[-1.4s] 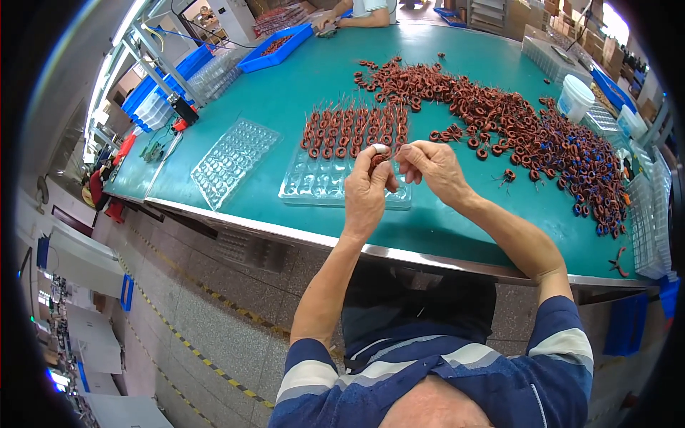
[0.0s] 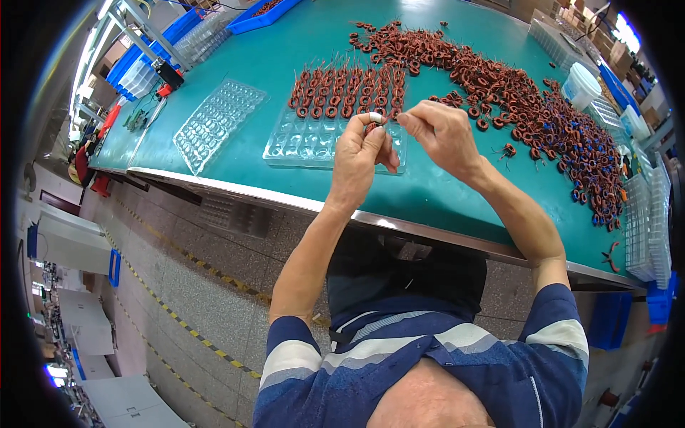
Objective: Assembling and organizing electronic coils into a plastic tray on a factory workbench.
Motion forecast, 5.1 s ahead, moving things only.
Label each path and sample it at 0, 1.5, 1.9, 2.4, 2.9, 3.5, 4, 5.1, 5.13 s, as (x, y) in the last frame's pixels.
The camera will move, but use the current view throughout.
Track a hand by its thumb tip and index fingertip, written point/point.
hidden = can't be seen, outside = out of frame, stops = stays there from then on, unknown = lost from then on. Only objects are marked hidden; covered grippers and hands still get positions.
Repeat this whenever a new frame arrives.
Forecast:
copper wire ring coil: (375, 128) (382, 137) (387, 120) (386, 132) (393, 118) (390, 123) (390, 127) (289, 110) (291, 113)
left hand: (380, 126)/(385, 124) (382, 136)/(388, 130) (387, 124)/(382, 114) (378, 144)/(376, 129) (389, 126)/(393, 115) (392, 121)/(402, 122) (387, 127)/(399, 130) (322, 156)/(322, 150) (322, 156)/(322, 151)
right hand: (400, 118)/(406, 120) (403, 109)/(400, 110) (399, 113)/(403, 133) (388, 119)/(393, 134) (410, 109)/(412, 119) (398, 112)/(393, 109) (409, 97)/(398, 119) (290, 95)/(294, 87) (292, 90)/(296, 79)

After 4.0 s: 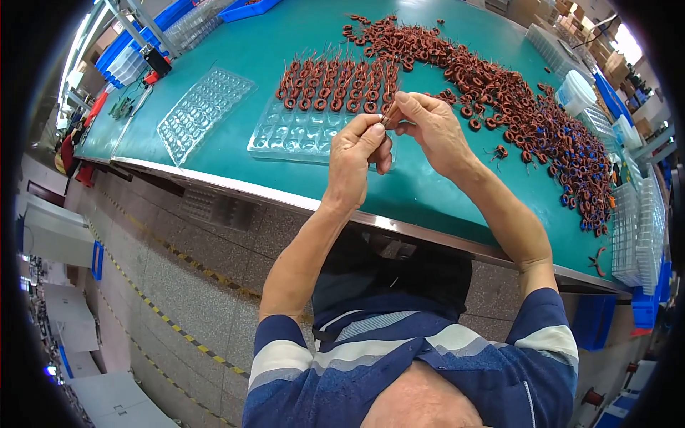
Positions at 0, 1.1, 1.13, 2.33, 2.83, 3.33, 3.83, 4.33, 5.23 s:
copper wire ring coil: (382, 123) (279, 102) stops
copper wire ring coil: hidden hidden hidden (399, 131) (407, 138) (376, 131) (377, 124) (374, 134) (373, 138)
left hand: (378, 123)/(390, 127) (308, 150)/(308, 144) (308, 150)/(308, 145) (405, 127)/(407, 127) (403, 132)/(413, 138) (371, 121)/(386, 120) (388, 126)/(390, 112) (371, 132)/(386, 138) (376, 137)/(390, 132)
right hand: (403, 93)/(390, 115) (278, 86)/(282, 78) (280, 81)/(285, 70) (410, 143)/(410, 121) (419, 126)/(421, 121) (407, 118)/(403, 119) (402, 118)/(392, 131) (405, 111)/(398, 118) (407, 111)/(406, 122)

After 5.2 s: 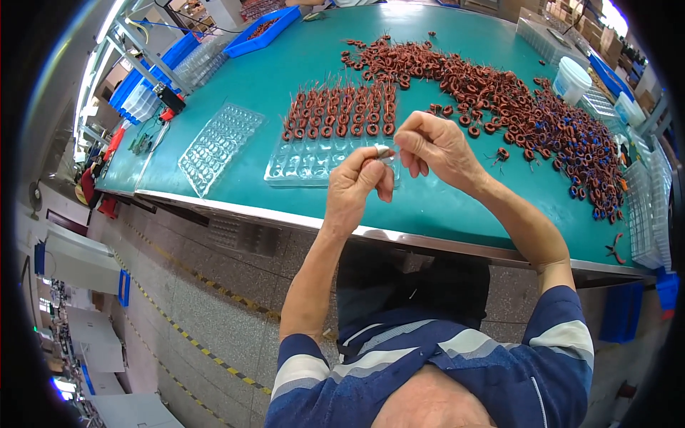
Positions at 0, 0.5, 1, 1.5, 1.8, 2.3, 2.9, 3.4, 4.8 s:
copper wire ring coil: (375, 159) (382, 143) (389, 151) (383, 147) (378, 153) (371, 150) (293, 148) (283, 148) (283, 148)
left hand: (376, 158)/(390, 152) (390, 143)/(391, 133) (387, 172)/(386, 154) (393, 154)/(386, 145) (389, 148)/(392, 138) (371, 148)/(382, 145) (294, 175)/(281, 164) (297, 175)/(293, 170) (424, 152)/(433, 158)
right hand: (400, 130)/(402, 140) (399, 130)/(401, 149) (396, 145)/(401, 157) (400, 137)/(402, 147) (395, 142)/(400, 150) (399, 133)/(402, 133) (291, 135)/(293, 134) (318, 119)/(318, 106) (437, 145)/(434, 142)

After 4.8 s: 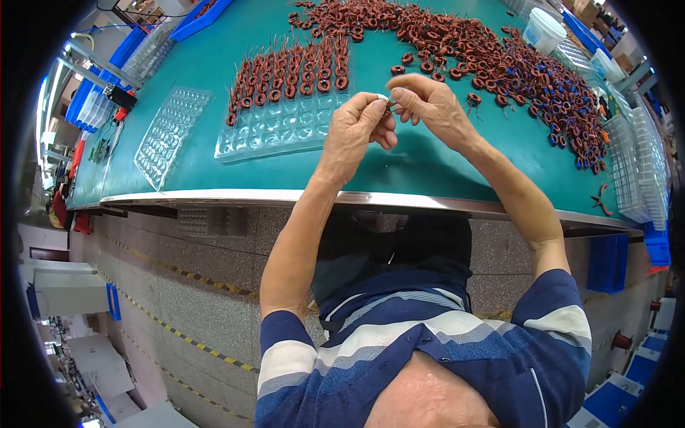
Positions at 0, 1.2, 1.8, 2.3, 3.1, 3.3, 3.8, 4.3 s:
copper wire ring coil: (386, 107) (372, 109) (361, 114) (363, 113) (370, 129) (364, 131) (365, 129) (346, 123)
left hand: (381, 100)/(393, 107) (377, 106)/(381, 103) (374, 113)/(372, 97) (374, 116)/(370, 101) (353, 110)/(388, 131) (343, 109)/(382, 132) (376, 126)/(383, 125) (359, 116)/(364, 119)
right hand: (396, 92)/(392, 89) (393, 94)/(386, 101) (390, 97)/(381, 106) (398, 88)/(389, 104) (390, 97)/(385, 93) (389, 104)/(378, 102) (384, 107)/(385, 118) (384, 104)/(390, 129)

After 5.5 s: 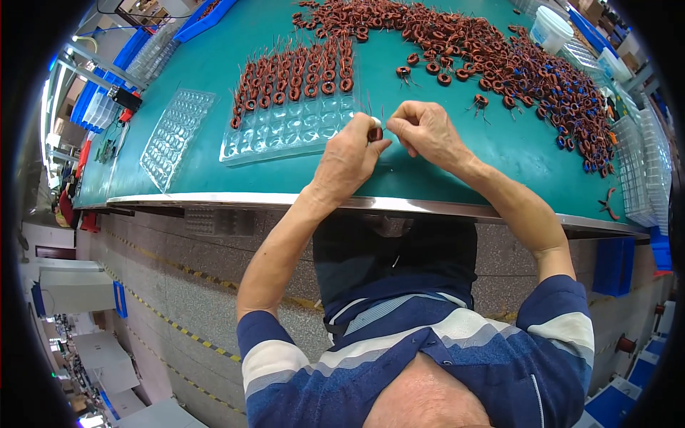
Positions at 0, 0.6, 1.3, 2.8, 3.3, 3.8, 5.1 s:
copper wire ring coil: (374, 134) (373, 128) (372, 126) (320, 145) (230, 118) (234, 131) (234, 131)
left hand: (385, 142)/(374, 128) (376, 125)/(381, 110) (375, 121)/(387, 115) (347, 136)/(337, 117) (294, 152)/(292, 146) (288, 150)/(286, 147) (228, 326)/(154, 103)
right hand: (389, 123)/(395, 134) (390, 114)/(394, 125) (390, 119)/(392, 123) (348, 123)/(349, 121) (246, 101)/(249, 101) (348, 47)/(345, 31) (405, 85)/(404, 75)

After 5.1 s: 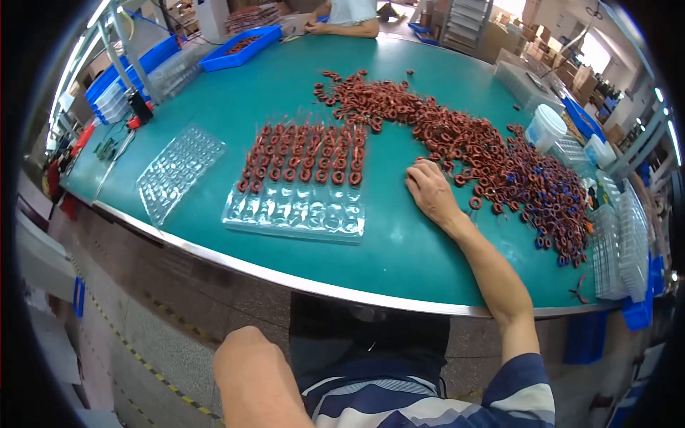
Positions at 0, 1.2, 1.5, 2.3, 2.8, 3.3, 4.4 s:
copper wire ring coil: (420, 163) (411, 156) (396, 198) (375, 198) (353, 221) (351, 222) (335, 216)
left hand: (309, 404)/(310, 264) (313, 341)/(329, 99) unknown
right hand: (407, 182)/(409, 172) (391, 177)/(394, 151) (390, 205)/(391, 182) (371, 205)/(379, 157) (376, 212)/(371, 183) (385, 197)/(382, 192) (363, 203)/(352, 210)

